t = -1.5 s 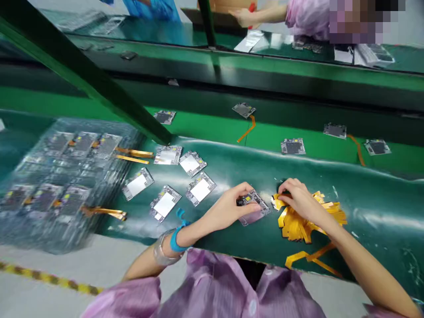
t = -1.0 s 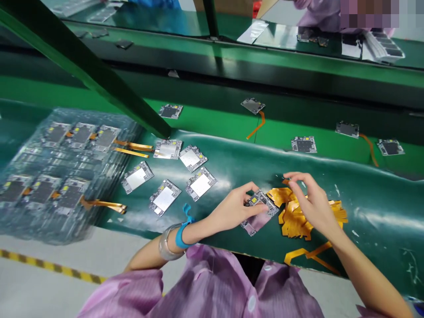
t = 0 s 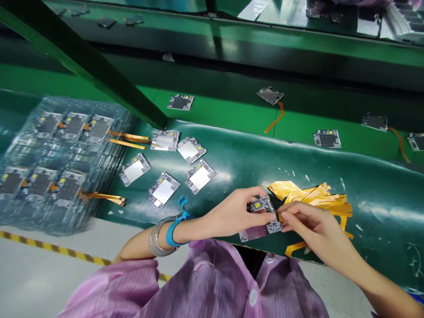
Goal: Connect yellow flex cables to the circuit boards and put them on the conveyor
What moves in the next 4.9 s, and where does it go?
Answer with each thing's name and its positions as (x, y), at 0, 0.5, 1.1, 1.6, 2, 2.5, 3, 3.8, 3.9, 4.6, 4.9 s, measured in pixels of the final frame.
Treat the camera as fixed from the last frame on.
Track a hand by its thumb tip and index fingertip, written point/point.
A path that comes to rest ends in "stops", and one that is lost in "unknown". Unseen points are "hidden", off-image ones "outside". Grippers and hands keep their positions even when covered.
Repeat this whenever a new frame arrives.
circuit board: (261, 219) (259, 219) (259, 221) (254, 215) (253, 121) (303, 92) stops
circuit board: (200, 177) (200, 177) (200, 177) (200, 177) (200, 177) (202, 174) (251, 193) (266, 200) (263, 201) (271, 214) (260, 213)
yellow flex cable: (283, 217) (282, 218) (282, 220) (298, 238) (302, 130) (317, 121) stops
yellow flex cable: hidden hidden hidden hidden hidden hidden (280, 188) (302, 173) (315, 174) (297, 213) (309, 233)
left hand: (278, 219)/(267, 212) (275, 221)/(264, 215) (275, 224)/(267, 219) (277, 208)/(256, 208) (218, 158)/(219, 153) (206, 185)/(204, 165) (255, 193)/(252, 190) (277, 190)/(266, 182) (275, 190)/(264, 182) (279, 214)/(274, 211) (276, 206)/(273, 194)
right hand: (281, 216)/(280, 224) (279, 220)/(280, 229) (278, 225)/(278, 234) (272, 214)/(270, 223) (272, 127)/(272, 135) (297, 151)/(298, 152) (281, 186)/(277, 187) (302, 165)/(298, 168) (325, 161)/(318, 163) (291, 210)/(286, 212) (293, 232)/(296, 216)

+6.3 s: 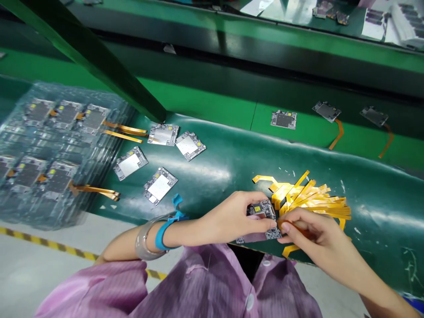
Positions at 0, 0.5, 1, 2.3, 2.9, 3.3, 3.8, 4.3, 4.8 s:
circuit board: (260, 222) (254, 217) (238, 151) (270, 92) stops
circuit board: (190, 146) (190, 146) (187, 143) (232, 183) (245, 199) (248, 199) (248, 216) (247, 221) (246, 222)
yellow flex cable: (298, 230) (300, 233) (277, 164) (287, 115) stops
yellow flex cable: hidden hidden hidden (260, 182) (274, 192) (277, 195) (282, 215) (273, 220) (271, 220)
left hand: (275, 224)/(269, 222) (271, 207)/(256, 212) (207, 148)/(210, 142) (240, 186)/(234, 175) (253, 202)/(245, 194) (257, 202)/(249, 194) (266, 211)/(258, 209) (264, 222)/(259, 218) (263, 222)/(258, 218)
right hand: (282, 227)/(280, 233) (280, 216)/(275, 222) (258, 148)/(261, 150) (261, 179)/(260, 182) (263, 193)/(262, 196) (269, 194)/(266, 198) (269, 209)/(273, 223) (266, 216)/(270, 232) (265, 218)/(270, 235)

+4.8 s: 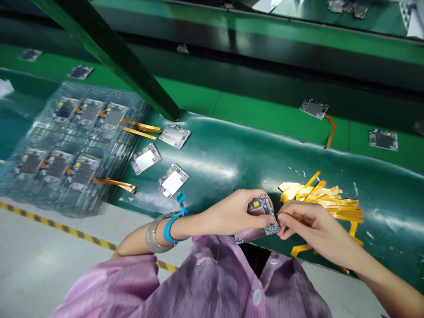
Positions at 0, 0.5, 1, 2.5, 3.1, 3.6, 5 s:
circuit board: (258, 219) (259, 218) (259, 221) (274, 93) stops
circuit board: (174, 181) (174, 181) (174, 181) (181, 178) (251, 191) (257, 196) (261, 215)
yellow flex cable: (285, 218) (285, 218) (290, 221) (289, 115) stops
yellow flex cable: hidden hidden hidden hidden (283, 184) (289, 180) (295, 218)
left hand: (275, 220)/(269, 217) (275, 220)/(268, 217) (275, 225)/(270, 221) (185, 185)/(179, 169) (258, 194)/(255, 192) (268, 197)/(261, 193) (286, 216)/(283, 211)
right hand: (277, 217)/(282, 234) (278, 217)/(279, 233) (274, 223)/(279, 238) (302, 114)/(297, 118) (284, 188)/(280, 183) (290, 172)/(285, 174) (294, 217)/(298, 225)

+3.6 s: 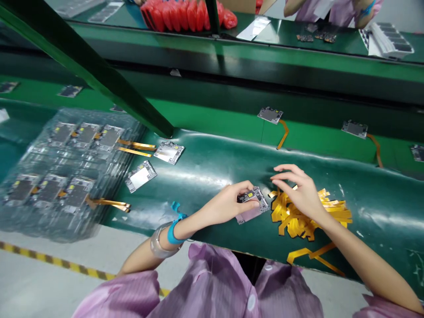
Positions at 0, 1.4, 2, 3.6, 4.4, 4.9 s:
circuit board: (251, 205) (259, 223) (259, 229) (316, 117) stops
circuit board: (169, 152) (169, 152) (169, 152) (171, 150) (223, 182) (272, 211)
yellow flex cable: (282, 186) (289, 222) (300, 245) (324, 134) stops
yellow flex cable: hidden hidden hidden hidden (277, 200) (296, 205)
left hand: (259, 204)/(253, 201) (275, 221)/(273, 217) (272, 231)/(274, 225) (161, 159)/(163, 145) unknown
right hand: (278, 179)/(273, 181) (281, 222)/(287, 229) (275, 235)/(281, 240) (288, 119)/(286, 121) (281, 203)/(284, 210) (286, 206)/(288, 207)

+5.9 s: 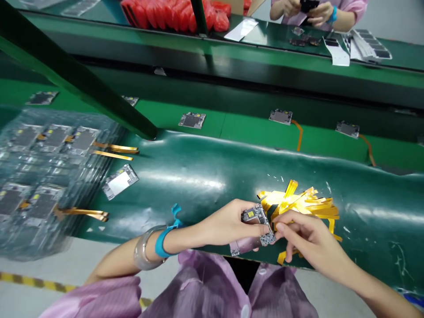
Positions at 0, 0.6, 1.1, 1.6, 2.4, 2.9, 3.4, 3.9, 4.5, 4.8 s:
circuit board: (253, 230) (253, 232) (249, 227) (235, 227) (208, 210) (237, 215) (241, 215) (245, 214) (241, 223) (241, 227)
yellow flex cable: (286, 234) (283, 238) (293, 249) (280, 241) (252, 189) (267, 196) (270, 201) (273, 204) (274, 219) (274, 228)
left hand: (274, 230)/(262, 232) (272, 238)/(264, 239) (265, 235)/(255, 235) (253, 202)/(240, 216) (233, 207)/(233, 202) (252, 214)/(251, 212) (254, 219)/(253, 218) (259, 217)/(257, 216) (259, 228)/(254, 227) (261, 237)/(256, 236)
right hand: (275, 226)/(275, 236) (269, 234)/(275, 247) (263, 231)/(267, 243) (251, 226)/(256, 229) (244, 200)/(243, 196) (265, 205)/(262, 209) (263, 208)/(263, 212) (270, 211)/(269, 205) (263, 225)/(269, 233) (262, 238)/(271, 243)

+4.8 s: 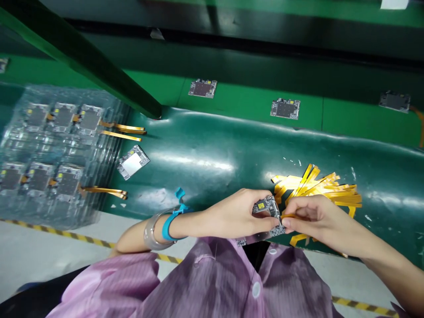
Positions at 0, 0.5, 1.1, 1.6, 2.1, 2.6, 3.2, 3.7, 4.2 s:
circuit board: (264, 219) (259, 220) (257, 219) (276, 119) (294, 65) stops
circuit board: (203, 88) (203, 88) (203, 88) (233, 86) (249, 109) (283, 195) (264, 190) (281, 212) (278, 215)
yellow flex cable: (295, 217) (292, 221) (307, 224) (324, 145) (362, 100) stops
yellow flex cable: hidden hidden hidden hidden hidden hidden (286, 203) (299, 209) (299, 219)
left hand: (280, 225)/(273, 223) (276, 224)/(262, 222) (277, 188)/(253, 205) (240, 103)/(240, 80) (255, 113)/(250, 111) (277, 189)/(266, 192) (262, 185)/(253, 185) (281, 212)/(271, 210) (283, 216)/(272, 213)
right hand: (281, 226)/(289, 230) (278, 228)/(287, 234) (280, 192)/(270, 211) (288, 119)/(286, 129) (285, 119)/(286, 115) (287, 184)/(287, 188) (282, 213)/(288, 216) (295, 209)/(296, 214) (288, 217)/(292, 222)

